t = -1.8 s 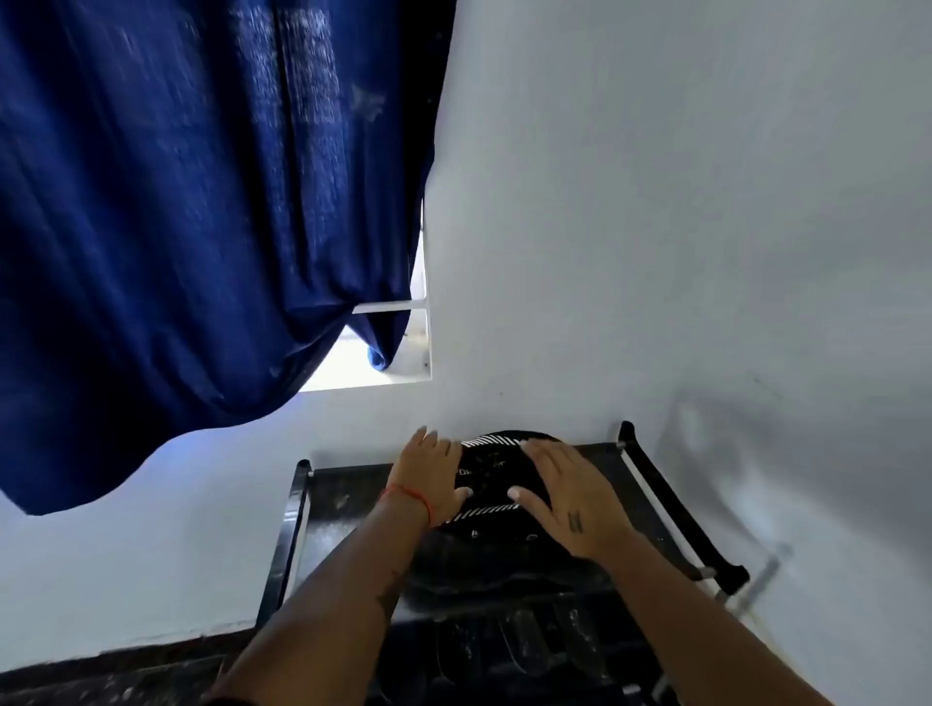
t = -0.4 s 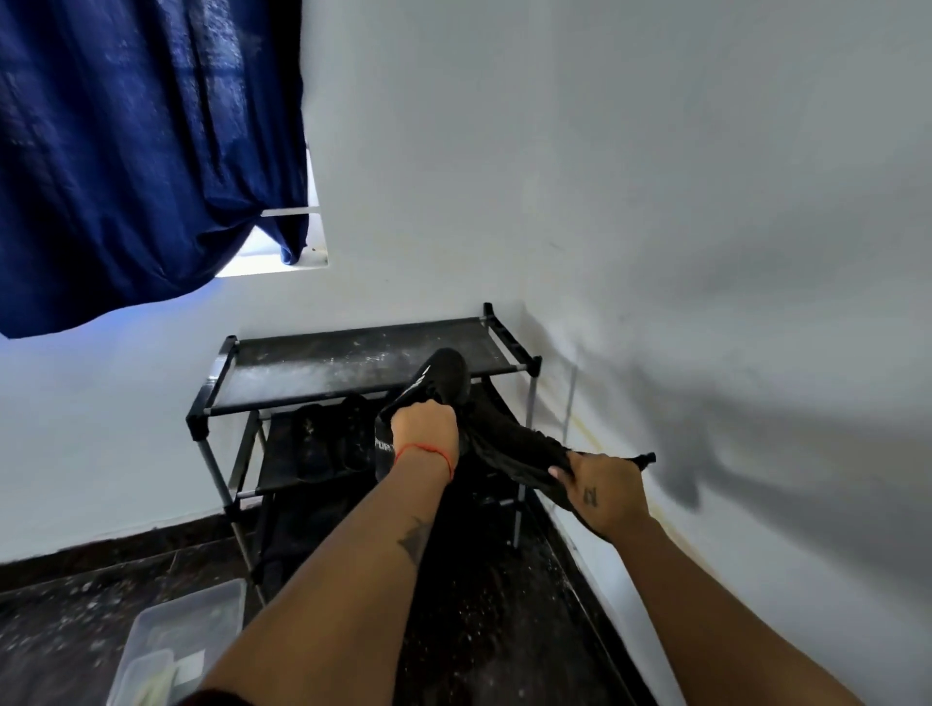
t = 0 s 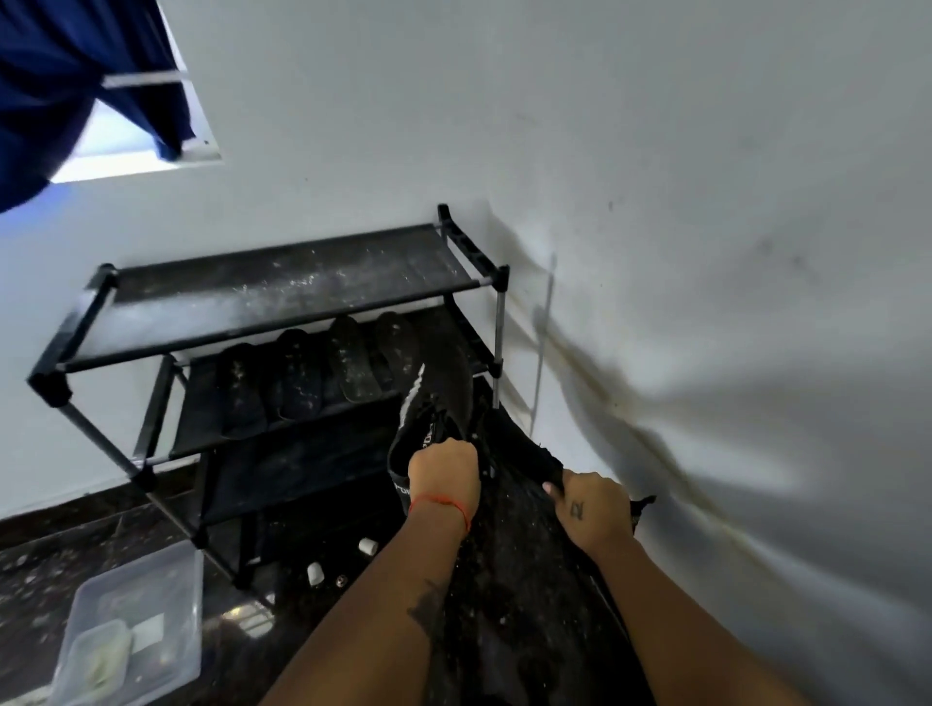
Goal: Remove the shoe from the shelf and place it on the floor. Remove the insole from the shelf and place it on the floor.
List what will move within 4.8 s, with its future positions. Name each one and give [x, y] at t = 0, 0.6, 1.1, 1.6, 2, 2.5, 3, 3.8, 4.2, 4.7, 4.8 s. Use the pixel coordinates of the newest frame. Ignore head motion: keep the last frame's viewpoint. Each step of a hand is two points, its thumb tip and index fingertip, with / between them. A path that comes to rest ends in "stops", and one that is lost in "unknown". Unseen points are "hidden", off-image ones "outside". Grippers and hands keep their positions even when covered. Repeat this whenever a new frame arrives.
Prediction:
black sneaker with white stripes: [435, 412] [480, 510] [492, 539] [493, 558] stops
black sneaker with white stripes: [532, 463] [536, 528] [544, 549] [533, 557] stops
black insole: [242, 387] [242, 387] [242, 387] [242, 387] [242, 387] [242, 387] [235, 399] [232, 576] [248, 644] [249, 662] [246, 662]
black insole: [297, 374] [297, 374] [297, 374] [297, 374] [297, 374] [297, 374] [293, 378] [288, 539] [298, 602] [291, 627] [288, 626]
left hand: [451, 461]/[456, 465] [491, 537]/[494, 540] [510, 570]/[510, 571] [472, 487]/[444, 454] [302, 426]/[251, 388] [228, 400]/[209, 395] [222, 419]/[222, 413] [229, 629]/[212, 581] [250, 683]/[230, 649] [261, 685]/[237, 672] [266, 673]/[239, 663]
right hand: [546, 474]/[566, 481] [547, 540]/[552, 548] [538, 572]/[546, 572] [487, 492]/[509, 474] [333, 424]/[366, 389] [303, 398]/[319, 393] [306, 399]/[305, 395] [335, 563]/[317, 546] [340, 614]/[330, 600] [319, 646]/[323, 622] [311, 644]/[324, 609]

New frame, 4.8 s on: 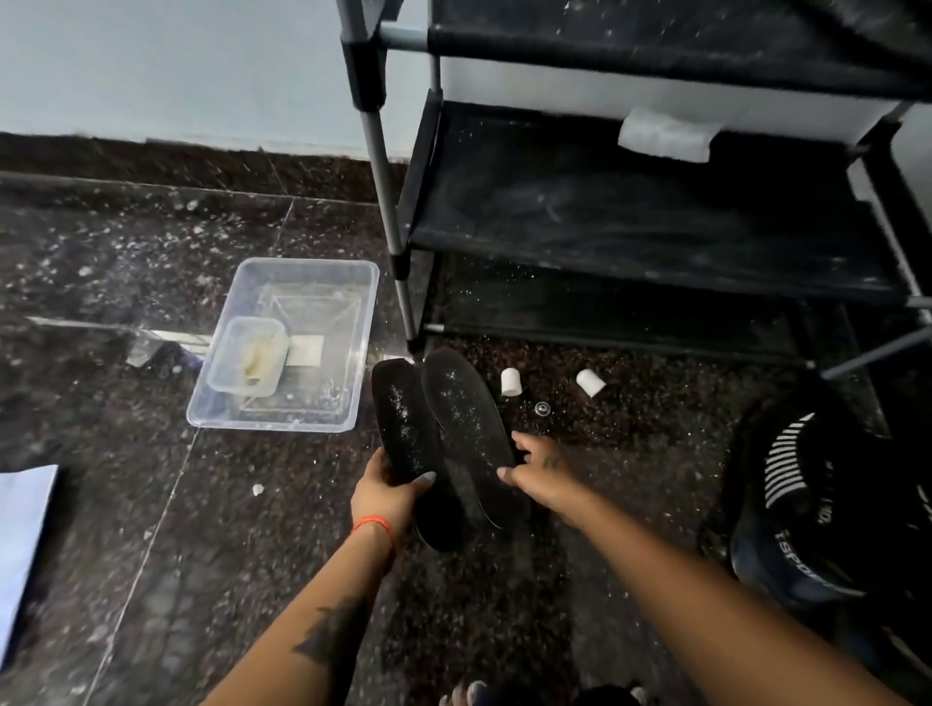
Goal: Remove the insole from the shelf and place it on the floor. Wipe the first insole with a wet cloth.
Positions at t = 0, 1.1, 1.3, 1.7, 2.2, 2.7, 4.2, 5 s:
dark grey insole: [874, 22] [874, 22] [874, 22] outside outside [787, 348] [626, 419] [626, 419]
dark grey insole: outside outside outside outside outside [884, 395] [696, 435] [696, 435]
left hand: [436, 478]/[402, 444] outside outside [874, 53]/[821, 44] [920, 96]/[931, 45] [779, 447]/[762, 373] [625, 403]/[579, 343] [255, 362]/[181, 323]
right hand: [496, 472]/[512, 434] outside outside outside outside [903, 492]/[911, 454] [681, 409]/[712, 386] [260, 325]/[300, 285]

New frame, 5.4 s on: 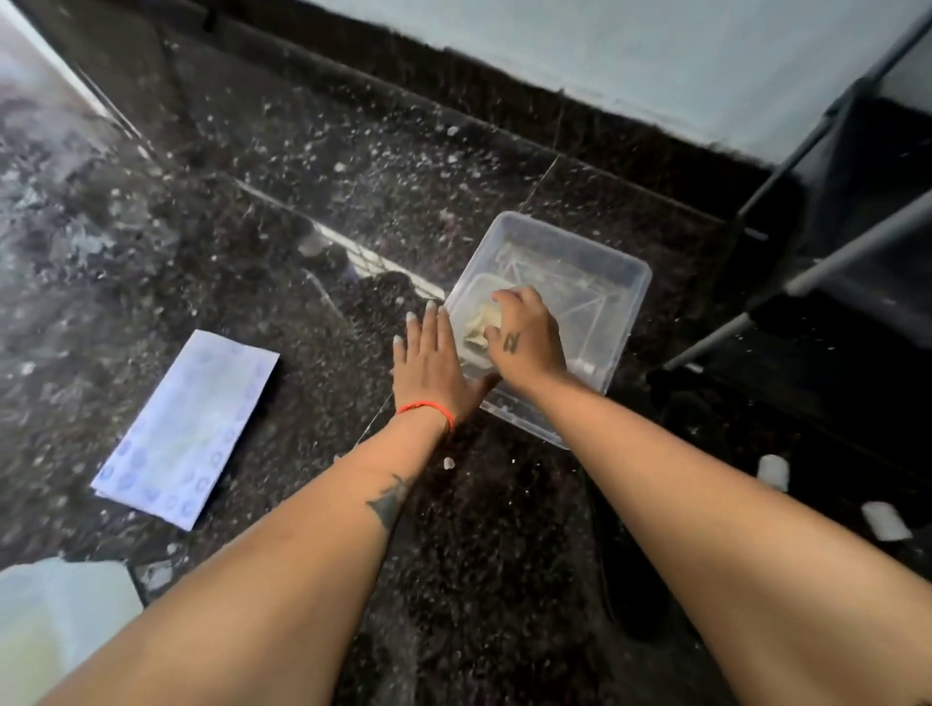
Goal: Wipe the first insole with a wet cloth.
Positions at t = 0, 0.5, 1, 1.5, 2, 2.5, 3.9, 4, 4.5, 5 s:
black insole: [629, 553] [629, 553] [629, 553] [629, 496] [688, 557] hidden hidden hidden hidden hidden
small beige cloth: [479, 328] [554, 359] [656, 401] [650, 506] [709, 533] outside hidden hidden hidden hidden
left hand: [493, 363]/[434, 302] [490, 371]/[433, 310] [570, 422]/[524, 372] [596, 504]/[574, 478] [624, 546]/[635, 542] outside unknown
right hand: [489, 325]/[497, 299] [482, 309]/[477, 311] [674, 415]/[653, 379] [661, 510]/[661, 501] [720, 529]/[710, 513] outside unknown

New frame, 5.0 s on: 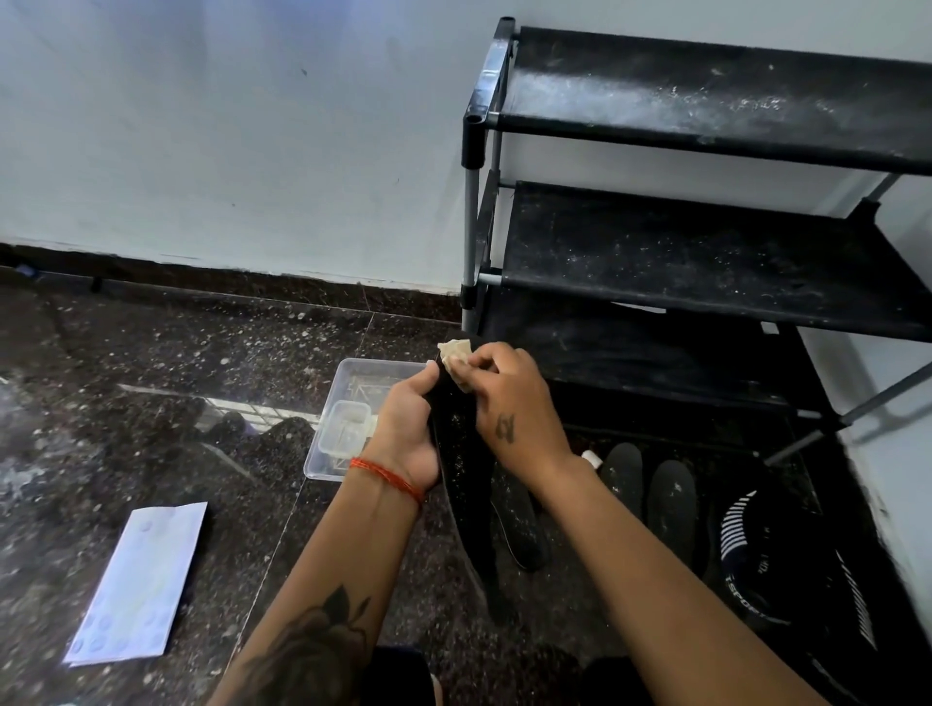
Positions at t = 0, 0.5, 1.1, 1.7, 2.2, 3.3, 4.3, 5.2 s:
black insole: [465, 470] [466, 470] [463, 465] [465, 459] [466, 453] [464, 449] stops
small beige cloth: [454, 355] [459, 353] [474, 368] [522, 350] [536, 334] [525, 333] [483, 381] [515, 325]
left hand: [436, 365]/[486, 378] [444, 365]/[494, 381] [437, 363]/[488, 383] [453, 356]/[506, 375] [446, 355]/[500, 374] [445, 357]/[489, 375] [427, 346]/[484, 370] [447, 339]/[499, 375]
right hand: [461, 365]/[456, 365] [465, 365]/[453, 351] [476, 380]/[470, 374] [539, 364]/[517, 331] [551, 344]/[533, 316] [534, 344]/[514, 317] [499, 385]/[474, 376] [526, 346]/[506, 314]

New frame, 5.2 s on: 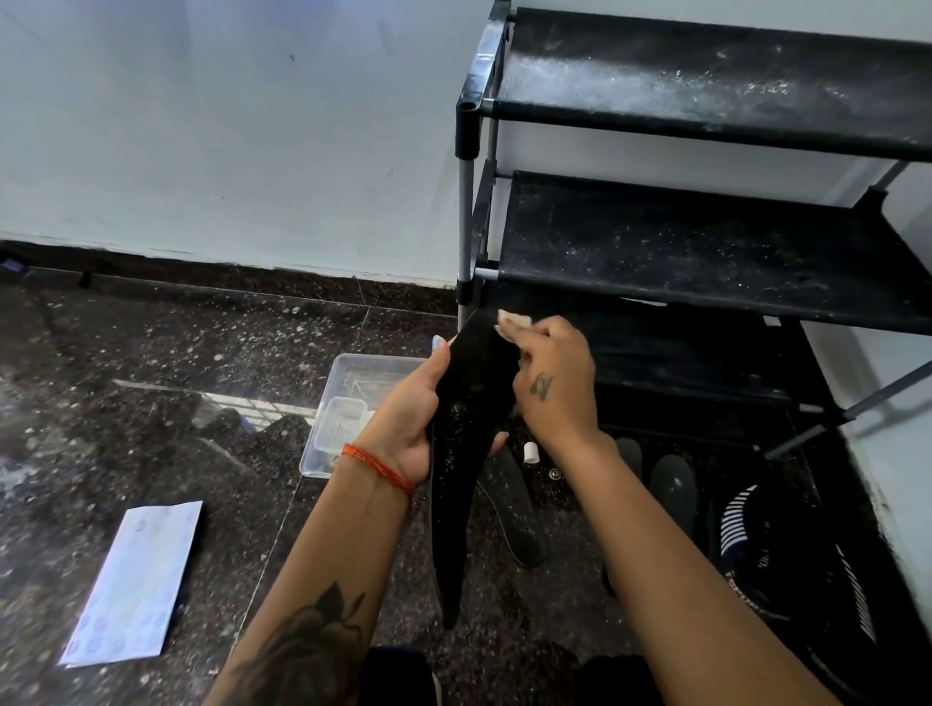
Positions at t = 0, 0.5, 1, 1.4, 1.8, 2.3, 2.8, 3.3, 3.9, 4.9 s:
black insole: [460, 448] [455, 448] [458, 447] [458, 448] [457, 449] [457, 448] [451, 439] [454, 437] [449, 436] [444, 437]
small beige cloth: [513, 322] [496, 338] [509, 343] [495, 330] [481, 321] [490, 339] [494, 337] [497, 346] [483, 339] [432, 369]
left hand: [442, 337]/[495, 374] [430, 340]/[488, 368] [429, 339]/[484, 358] [432, 340]/[492, 366] [436, 340]/[495, 368] [433, 340]/[493, 370] [420, 334]/[484, 363] [416, 335]/[481, 362] [408, 337]/[475, 358] [418, 336]/[479, 363]
right hand: [523, 344]/[503, 311] [520, 357]/[490, 331] [520, 352]/[499, 327] [499, 346]/[482, 324] [492, 346]/[473, 316] [489, 355]/[483, 317] [509, 355]/[493, 339] [492, 349]/[485, 322] [493, 353]/[476, 330] [458, 386]/[422, 365]

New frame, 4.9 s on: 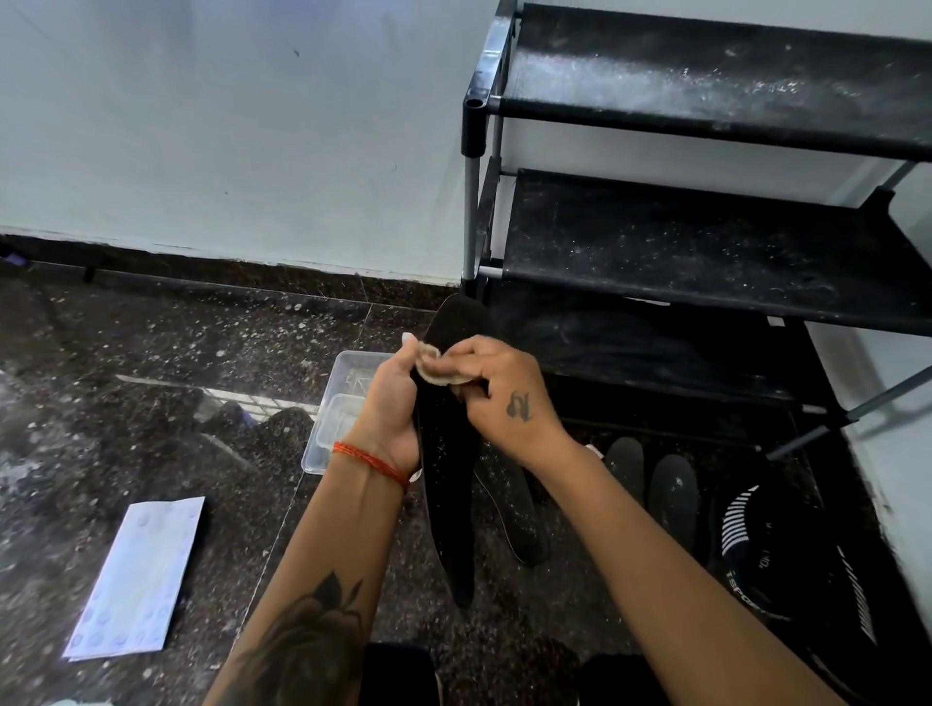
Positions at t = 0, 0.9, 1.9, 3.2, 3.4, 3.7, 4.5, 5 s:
small beige cloth: [435, 368] [493, 352] [487, 390] [506, 348] [505, 341] [488, 378] [464, 374] [447, 383]
left hand: [421, 334]/[483, 363] [403, 329]/[477, 352] [406, 329]/[473, 356] [402, 327]/[471, 352] [409, 330]/[480, 358] [400, 329]/[466, 352] stops
right hand: [461, 385]/[426, 364] [520, 360]/[488, 345] [504, 389]/[478, 385] [522, 350]/[500, 339] [518, 348]/[491, 322] [515, 377]/[480, 367] [482, 385]/[454, 374] [447, 400]/[437, 385]

